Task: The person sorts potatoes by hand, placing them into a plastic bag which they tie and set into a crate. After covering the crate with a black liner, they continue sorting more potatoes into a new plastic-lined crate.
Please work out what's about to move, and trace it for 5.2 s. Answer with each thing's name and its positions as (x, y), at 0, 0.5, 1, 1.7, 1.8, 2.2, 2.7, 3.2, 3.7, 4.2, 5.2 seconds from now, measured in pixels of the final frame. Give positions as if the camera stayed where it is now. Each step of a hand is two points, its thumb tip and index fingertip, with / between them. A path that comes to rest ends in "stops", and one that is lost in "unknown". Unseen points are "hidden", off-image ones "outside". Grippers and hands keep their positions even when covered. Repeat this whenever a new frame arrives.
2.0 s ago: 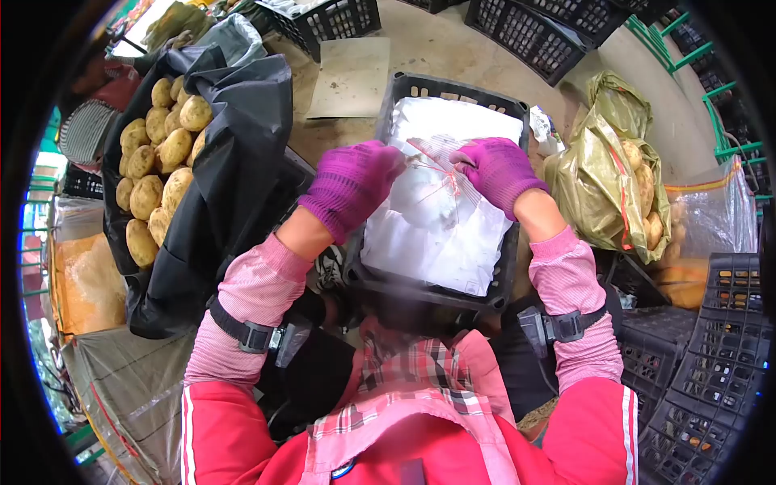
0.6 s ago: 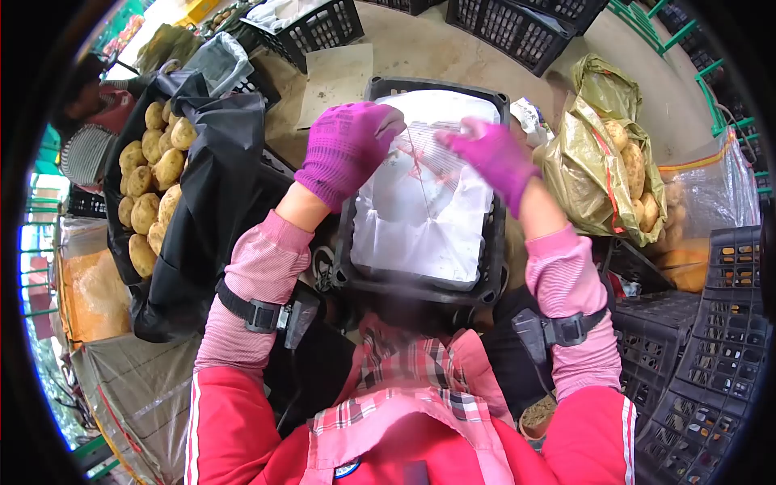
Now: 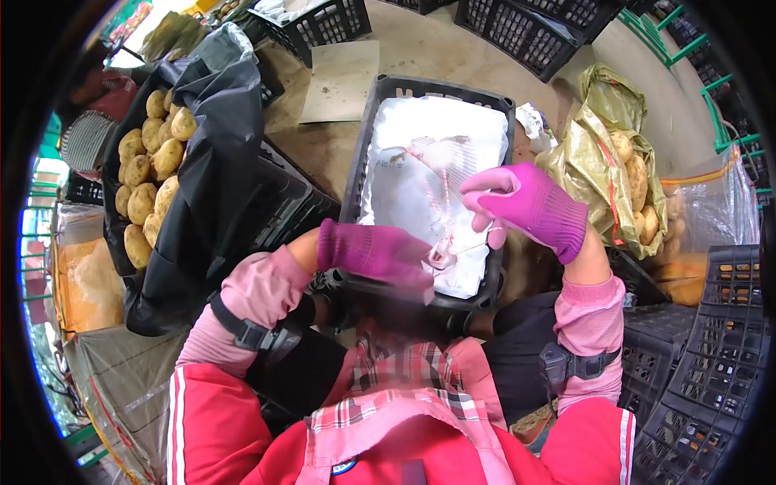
white plastic crate liner: (430, 194) (430, 194) (431, 191) (435, 179) (436, 187) (434, 182) (427, 203) (430, 204) (425, 189) (446, 169) (446, 169)
thin red string: (450, 236) (451, 309) (362, 274) (362, 274) (362, 274) (362, 274) hidden hidden hidden hidden hidden
printed white paper sheet: hidden hidden hidden (436, 176) (436, 176) (436, 176) (436, 176) (436, 176) (436, 176) (431, 178) (482, 99)
left hand: (416, 279)/(430, 264) (327, 255)/(340, 242) (405, 173)/(401, 164) (380, 67)/(370, 70) (372, 72)/(366, 80) (414, 171)/(410, 149) (345, 316)/(347, 294) (346, 286)/(329, 275) (334, 256)/(329, 251) (327, 265)/(327, 264) (472, 194)/(474, 176)
right hand: (466, 201)/(463, 207) (445, 418)/(432, 402) (459, 183)/(461, 170) (507, 91)/(511, 99) (507, 100)/(512, 108) (457, 200)/(460, 178) (458, 344)/(470, 317) (451, 351)/(472, 317) (446, 297)/(469, 273) (458, 226)/(490, 219) (569, 282)/(571, 275)

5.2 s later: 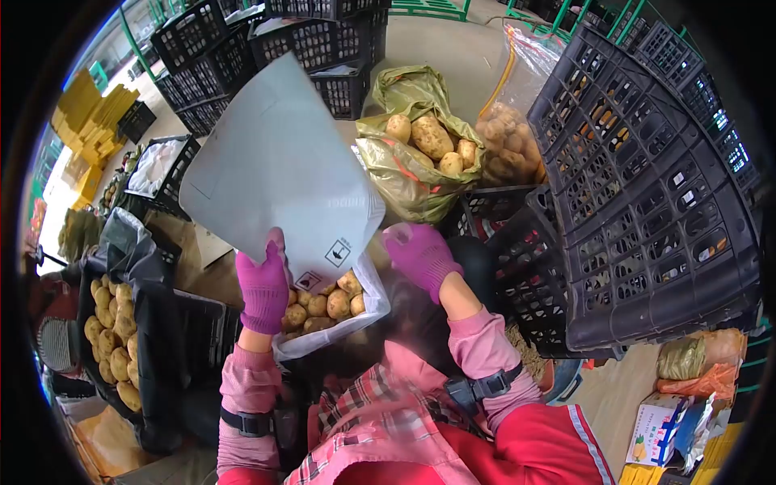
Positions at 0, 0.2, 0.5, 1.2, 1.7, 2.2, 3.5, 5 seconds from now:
printed white paper sheet: (285, 176) (393, 88) (458, 135) (480, 174) (521, 190) (509, 194) (473, 163) hidden
left hand: (270, 239)/(269, 228) (327, 154)/(329, 136) (405, 156)/(407, 130) (452, 157)/(454, 151) (498, 200)/(500, 201) (471, 219)/(473, 217) (439, 198)/(435, 198) (228, 395)/(234, 370)
right hand: (383, 241)/(389, 237) (421, 223)/(425, 199) (436, 227)/(444, 204) (442, 247)/(448, 217) (454, 243)/(456, 211) (464, 242)/(456, 226) (494, 235)/(488, 209) (261, 413)/(247, 360)

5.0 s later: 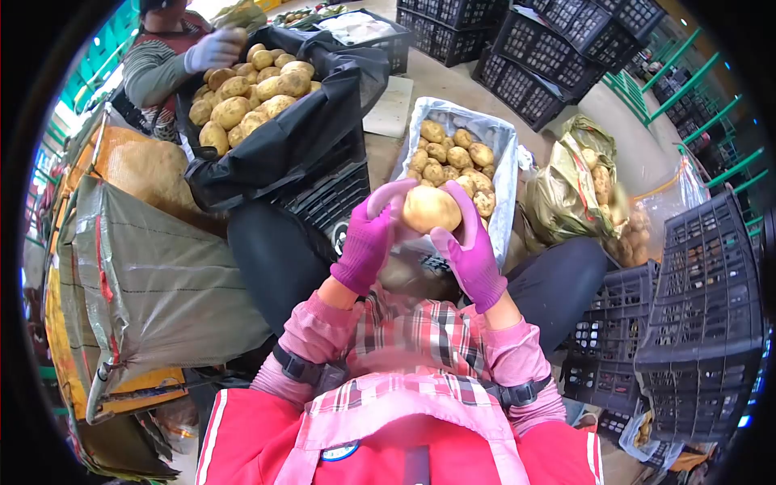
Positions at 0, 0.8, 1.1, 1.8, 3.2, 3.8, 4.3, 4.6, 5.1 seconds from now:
pale oval potato: (430, 209) (312, 127) (206, 131) (212, 137) stops
yellow-brown potato: hidden hidden (226, 97) (256, 47) (227, 81) (237, 95) hidden hidden hidden
smooth yellow potato: hidden hidden hidden hidden (237, 59) (251, 69) (250, 67) (256, 39) (367, 30)
left hand: (399, 195)/(413, 186) (316, 139)/(285, 106) (215, 126)/(191, 99) (266, 65)/(252, 32) (236, 61)/(229, 55) (254, 78)/(251, 59) (260, 76)/(241, 60) (268, 51)/(252, 25) (322, 58)/(313, 26)
right hand: (435, 229)/(450, 186) (473, 197)/(461, 189) (469, 187)/(461, 180) (434, 162)/(428, 154) (292, 97)/(275, 93) (287, 86)/(282, 69) (287, 77)/(286, 64) (287, 71)/(287, 55) (364, 31)/(383, 22)

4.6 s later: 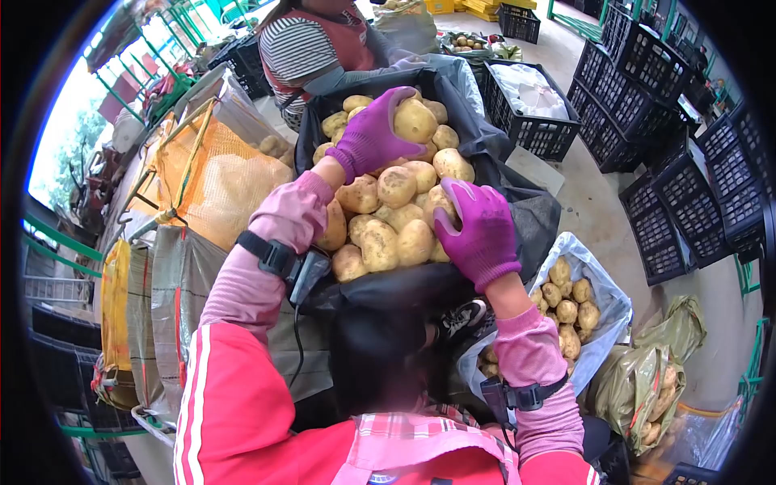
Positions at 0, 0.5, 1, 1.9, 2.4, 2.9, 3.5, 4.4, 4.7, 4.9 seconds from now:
smooth yellow potato: (415, 120) (557, 257) hidden hidden hidden hidden hidden hidden hidden hidden
round speckled potato: hidden hidden hidden (562, 307) (549, 322) (500, 338) (507, 342) (356, 176) (328, 162) (328, 158)
small oval potato: hidden hidden hidden hidden hidden hidden hidden (321, 132) (321, 132) (301, 113)
left hand: (426, 149)/(414, 92) (488, 254)/(496, 192) (439, 254)/(451, 226) (442, 274)/(454, 241) (490, 330)/(494, 284) (488, 358)/(508, 325) (486, 360)/(510, 326) (352, 212)/(341, 162) (318, 155)/(315, 119) (310, 125)/(302, 95)
right hand: (440, 210)/(448, 183) (552, 277)/(581, 233) unknown

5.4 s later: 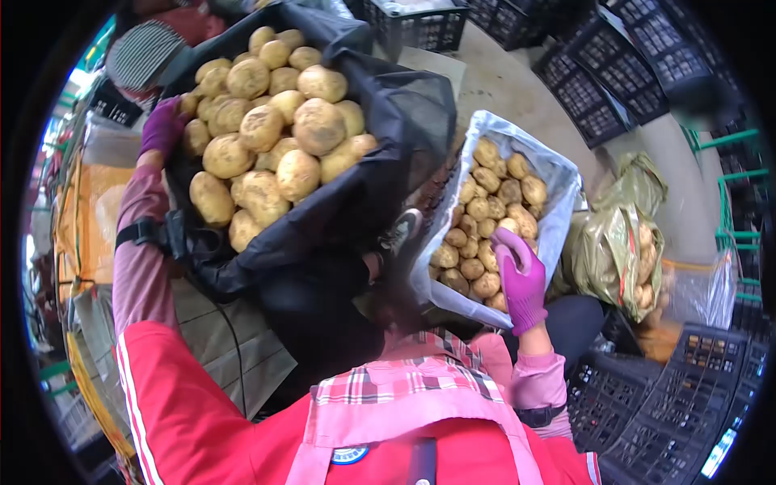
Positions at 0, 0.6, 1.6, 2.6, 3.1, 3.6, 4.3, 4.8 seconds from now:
large blemished potato: (521, 222) (522, 220) (432, 256) (462, 286) (458, 290) (300, 212) (167, 146) (203, 73)
left hand: (184, 113)/(181, 94) (193, 183)/(176, 166) (427, 296)/(413, 216) (467, 341)/(454, 245) (443, 313)/(448, 242) (455, 304)/(465, 281) (180, 136)/(171, 125) (232, 54)/(214, 42)
right hand: (499, 249)/(499, 234) (481, 212)/(493, 197) (437, 301)/(452, 204) (517, 290)/(508, 239) (461, 327)/(501, 242) (426, 302)/(420, 268) (457, 265)/(460, 237) (445, 263)/(446, 238)

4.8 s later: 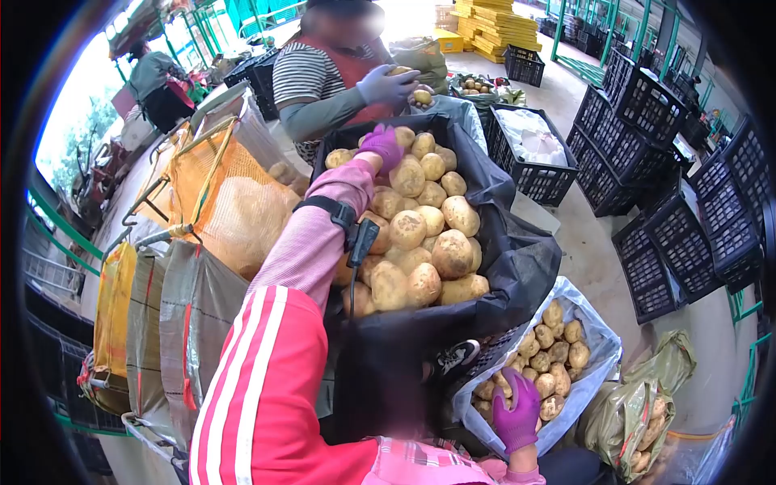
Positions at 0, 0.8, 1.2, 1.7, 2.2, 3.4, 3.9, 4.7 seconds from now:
black fabric crate liner: (434, 236) (434, 236) (434, 236) (415, 260) (426, 270) (420, 295) (427, 278) (425, 259)
left hand: (400, 143)/(389, 122) (469, 323)/(488, 285) (453, 335)/(454, 298) (305, 332)/(308, 335) (387, 443)/(390, 420) (412, 414)/(428, 399) (443, 413)/(453, 407) (478, 378)/(473, 370)
right hand: (499, 391)/(507, 374) (583, 412)/(596, 399) (578, 415)/(584, 403) (550, 423)/(555, 408) (461, 386)/(457, 368) (430, 444)/(457, 426) (440, 435)/(448, 432) (437, 426)/(462, 435)

